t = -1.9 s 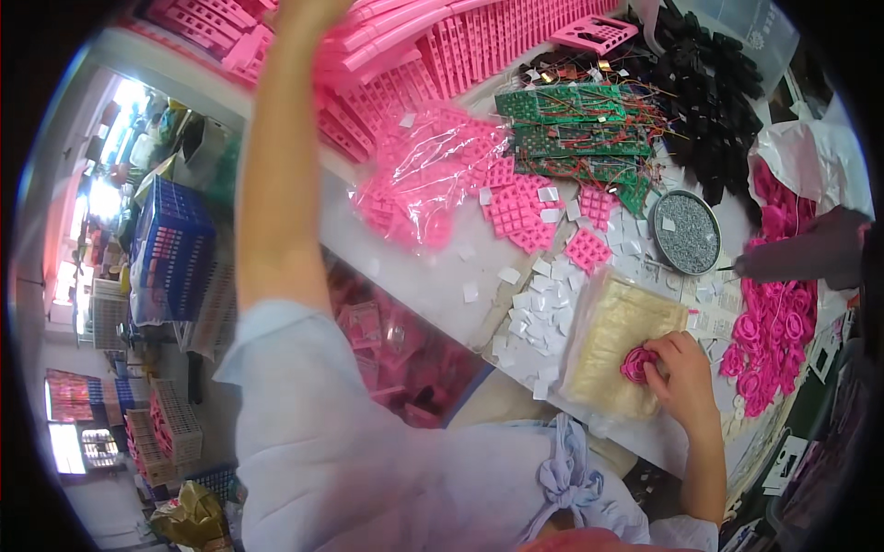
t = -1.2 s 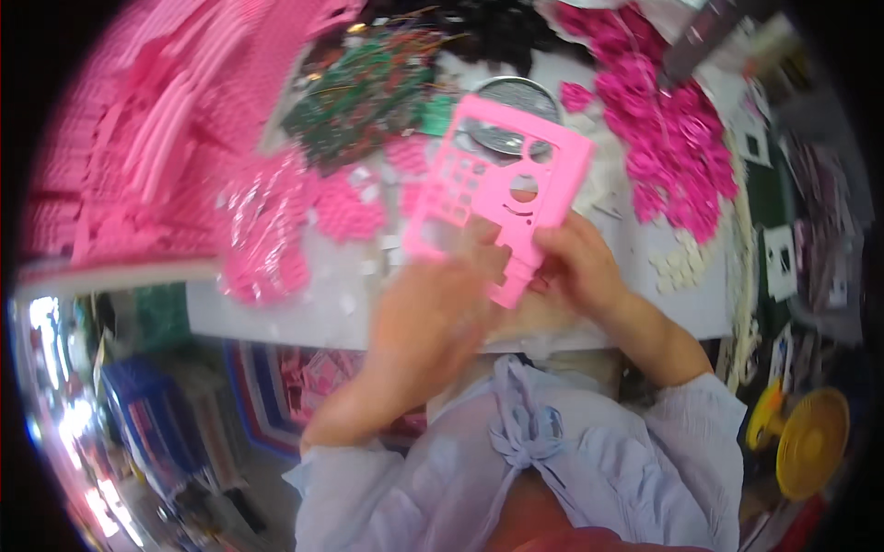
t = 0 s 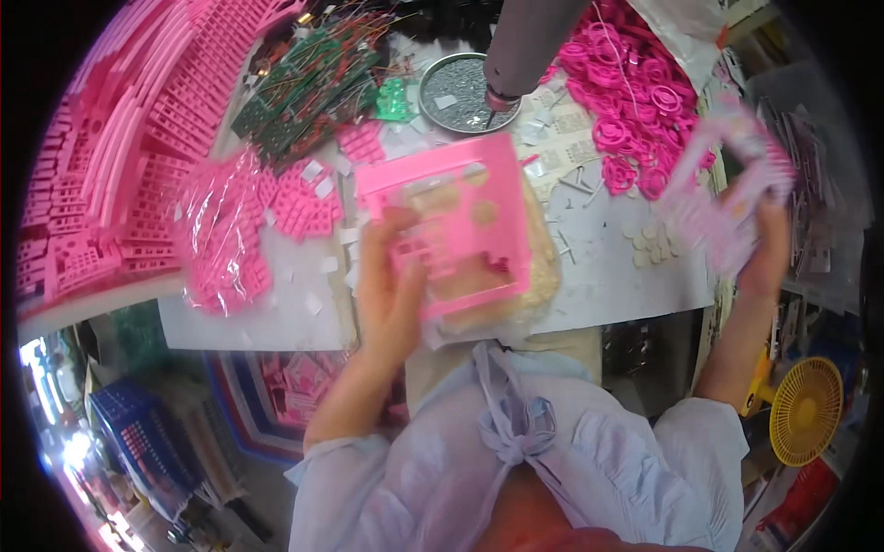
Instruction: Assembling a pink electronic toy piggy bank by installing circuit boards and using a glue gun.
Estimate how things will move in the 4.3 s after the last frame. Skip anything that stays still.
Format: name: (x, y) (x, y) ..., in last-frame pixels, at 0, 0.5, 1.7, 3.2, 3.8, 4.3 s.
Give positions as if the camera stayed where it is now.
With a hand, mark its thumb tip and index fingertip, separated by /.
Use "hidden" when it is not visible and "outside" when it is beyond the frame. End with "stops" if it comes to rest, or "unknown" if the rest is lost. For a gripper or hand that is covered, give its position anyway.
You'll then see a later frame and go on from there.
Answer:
pink plastic front panel: (446, 228) (449, 197) (450, 233) (430, 171) (483, 244) (483, 240)
Hello Kitty printed faceplate: (725, 190) (453, 238) (449, 256) (426, 181) hidden hidden
left hand: (418, 263)/(400, 215) (422, 247)/(380, 206) (395, 226)/(359, 193) (352, 210)/(378, 201) (413, 257)/(437, 229) (481, 296)/(494, 272)
right hand: (757, 203)/(747, 184) (500, 242)/(491, 185) (495, 281)/(471, 196) (506, 246)/(505, 193) (532, 247)/(515, 191) (655, 213)/(654, 202)

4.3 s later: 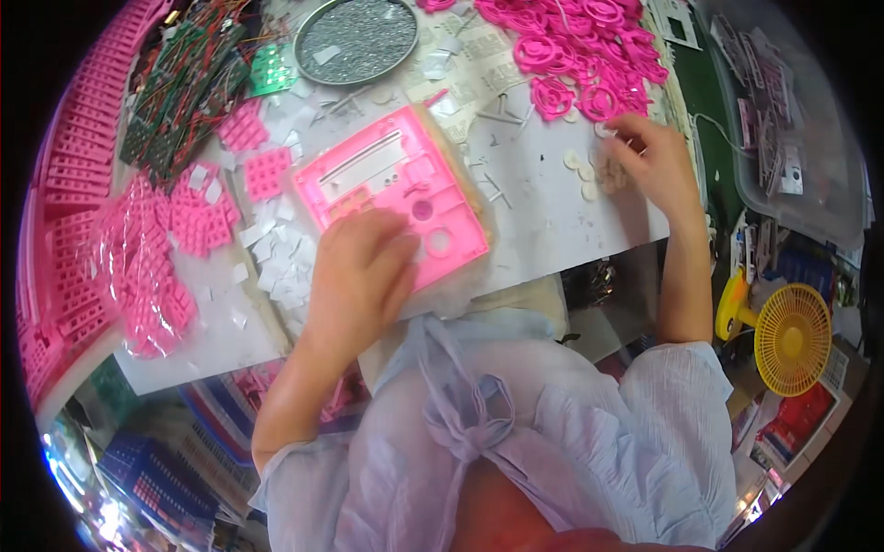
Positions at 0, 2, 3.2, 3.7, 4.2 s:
small white plastic gear: (605, 131) (423, 212) stops
gray electric screwdriver: hidden hidden (561, 154) (581, 66) outside
left hand: (405, 269)/(413, 240) (380, 36)/(356, 42) (425, 240)/(422, 229) (350, 209)/(351, 181) (234, 187)/(235, 174)

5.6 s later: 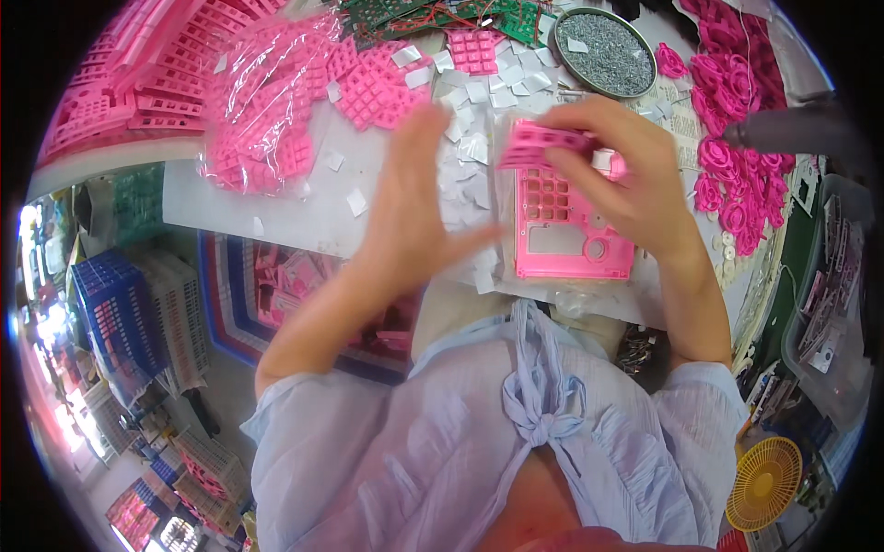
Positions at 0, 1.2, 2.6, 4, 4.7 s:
pink rubber keypad: (546, 145) hidden (556, 197) (556, 197) hidden
brown-backed circuit board with wires: hidden hidden (496, 152) (577, 281) (567, 196)
left hand: (492, 217)/(449, 115) outside (497, 160)/(511, 147) (562, 293)/(585, 268) (535, 322)/(550, 293)
right hand: (550, 161)/(538, 126) (540, 291)/(532, 190) (646, 134)/(613, 126) (699, 377)/(696, 287) (568, 179)/(552, 153)

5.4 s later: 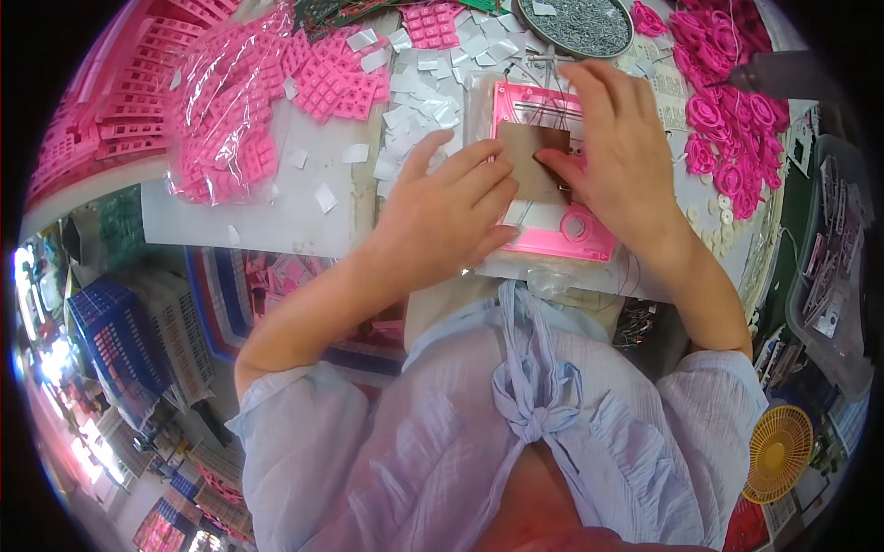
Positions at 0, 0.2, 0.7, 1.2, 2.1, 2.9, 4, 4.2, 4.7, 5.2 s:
gray electric screwdriver: (790, 75) (790, 75) (790, 75) (730, 29) (790, 240) (723, 122) (735, 191) (717, 232) (763, 200) (711, 98)
left hand: (506, 230)/(512, 184) (512, 239)/(517, 182) (580, 62)/(569, 54) (590, 10)/(568, 6) (564, 207)/(554, 198) (530, 203)/(526, 198) (572, 7)/(560, 10) (579, 21)/(559, 28) (509, 198)/(514, 193) (506, 220)/(489, 194)
right hand: (558, 139)/(558, 91) (544, 214)/(535, 157) unknown

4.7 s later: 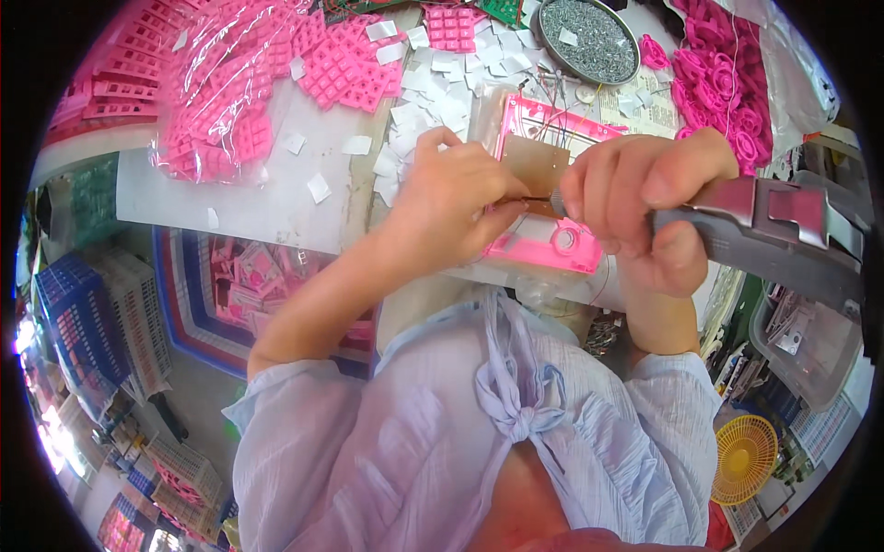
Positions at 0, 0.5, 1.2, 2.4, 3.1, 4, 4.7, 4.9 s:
gray electric screwdriver: (753, 232) (714, 139) (719, 71) stops
left hand: (507, 207)/(514, 202) (502, 227)/(490, 200) (505, 201)/(498, 196) (507, 206)/(510, 190) (494, 201)/(503, 186) (502, 207)/(505, 196) (511, 201)/(512, 191) (515, 204)/(517, 195)
right hand: (685, 249)/(656, 170) (589, 123)/(595, 105) (537, 170)/(540, 118) (532, 200)/(538, 191) (537, 196)/(537, 188) (535, 197)/(537, 190) (529, 212)/(538, 193) (536, 210)/(541, 197)

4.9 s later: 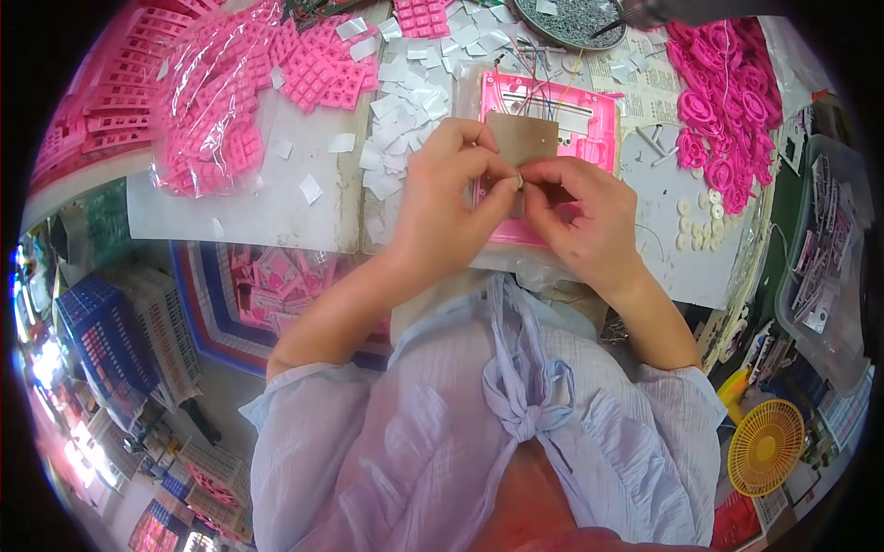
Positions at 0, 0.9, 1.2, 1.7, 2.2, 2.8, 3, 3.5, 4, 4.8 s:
left hand: (505, 186)/(506, 177) (507, 203)/(510, 185) (490, 162)/(481, 146) (454, 214)/(447, 199) (482, 125)/(502, 153) (527, 229)/(546, 216) (541, 229)/(558, 208) (528, 261)/(557, 242) (524, 267)/(567, 246) (527, 88)/(515, 76)
right hand: (528, 191)/(531, 176) (523, 223)/(523, 207) (533, 233)/(522, 216) (533, 240)/(507, 199) (542, 243)/(506, 195) (569, 241)/(571, 190) (581, 232)/(591, 213) (570, 252)/(577, 233) (599, 282)/(586, 242) (553, 119)/(557, 113)

